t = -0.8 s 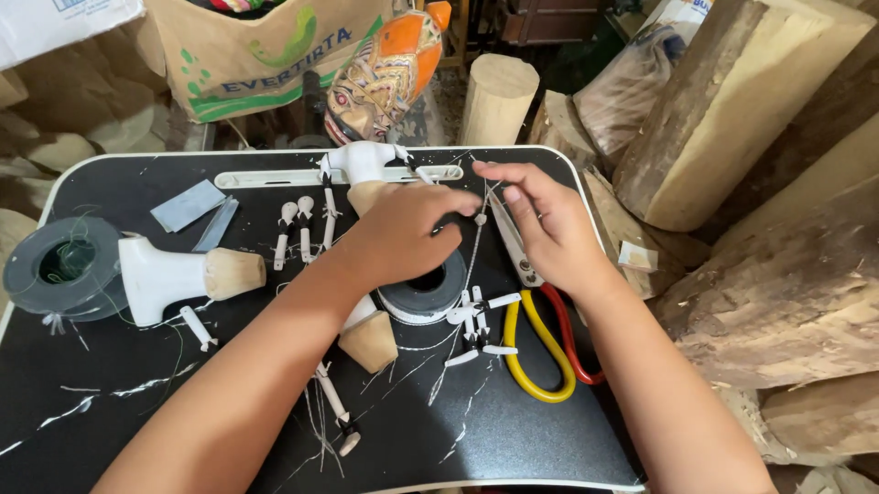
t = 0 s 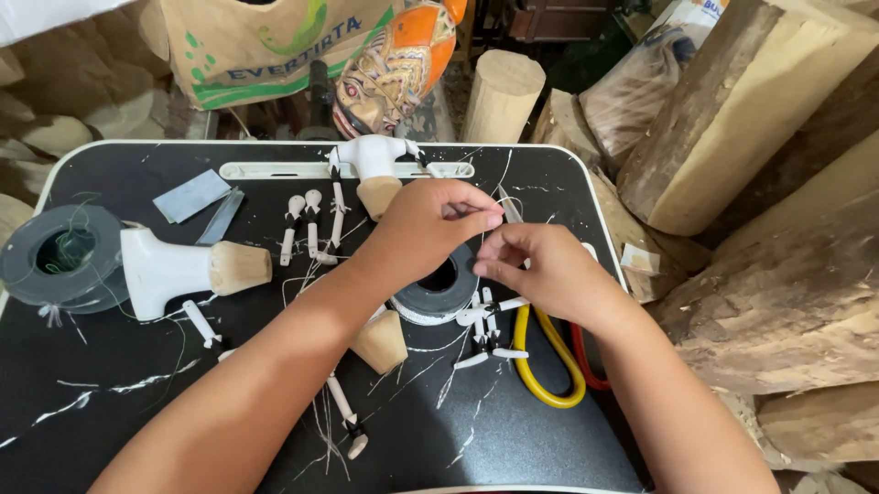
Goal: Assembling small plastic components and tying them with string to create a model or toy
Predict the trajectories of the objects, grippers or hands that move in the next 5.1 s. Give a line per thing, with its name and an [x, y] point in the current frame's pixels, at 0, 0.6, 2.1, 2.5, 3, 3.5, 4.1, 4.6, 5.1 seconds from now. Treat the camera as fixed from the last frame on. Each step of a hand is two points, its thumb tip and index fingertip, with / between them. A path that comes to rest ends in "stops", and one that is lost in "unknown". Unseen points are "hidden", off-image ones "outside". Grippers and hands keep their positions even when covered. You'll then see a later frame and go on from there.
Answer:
gray spool of white string: [435, 285] [435, 285] [435, 285] [435, 285] [435, 285] [435, 285] [435, 285] [445, 277] [468, 269]
length of white string: [485, 240] [469, 200] [418, 259] [440, 257] [448, 248] [449, 232] [449, 220] [412, 222] [374, 223]
left hand: [502, 218]/[504, 208] [480, 146]/[490, 154] [263, 234]/[251, 177] [407, 261]/[411, 231] [394, 235]/[394, 240] [404, 232]/[404, 236] [401, 229]/[398, 237] [371, 220]/[378, 222] [287, 219]/[290, 237]
right hand: [480, 270]/[480, 262] [476, 254]/[475, 256] [455, 256]/[454, 224] [473, 257]/[475, 243] [495, 274]/[494, 270] [492, 263]/[493, 247] [495, 236]/[493, 223] [485, 215]/[479, 228] [478, 240]/[478, 215]

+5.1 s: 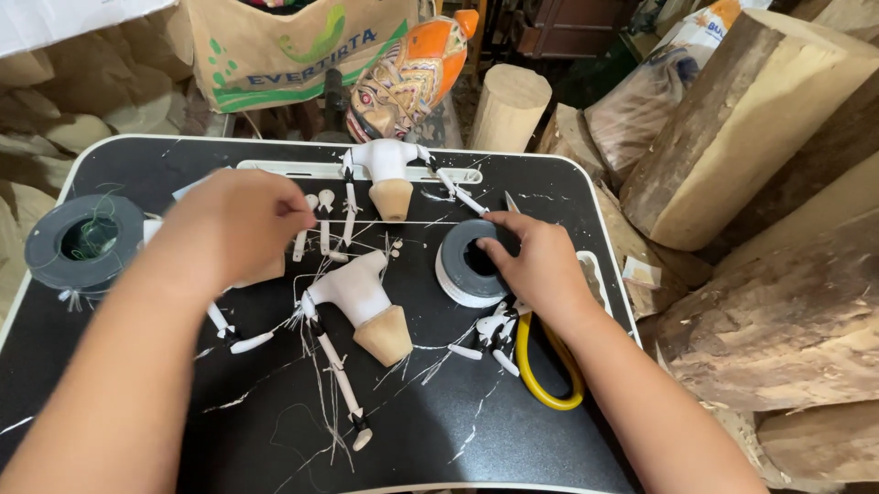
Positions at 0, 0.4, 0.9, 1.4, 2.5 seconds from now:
length of white string: [385, 222] [375, 227] [390, 281] [409, 272] [408, 185]
left hand: [303, 215]/[304, 233] [298, 233]/[290, 264] [322, 252]/[335, 235] [397, 274]/[389, 283] [395, 177]/[404, 171]
right hand: [483, 243]/[483, 218] [480, 242]/[481, 215] [481, 252]/[467, 229] [480, 243]/[470, 215] [474, 235]/[469, 216]

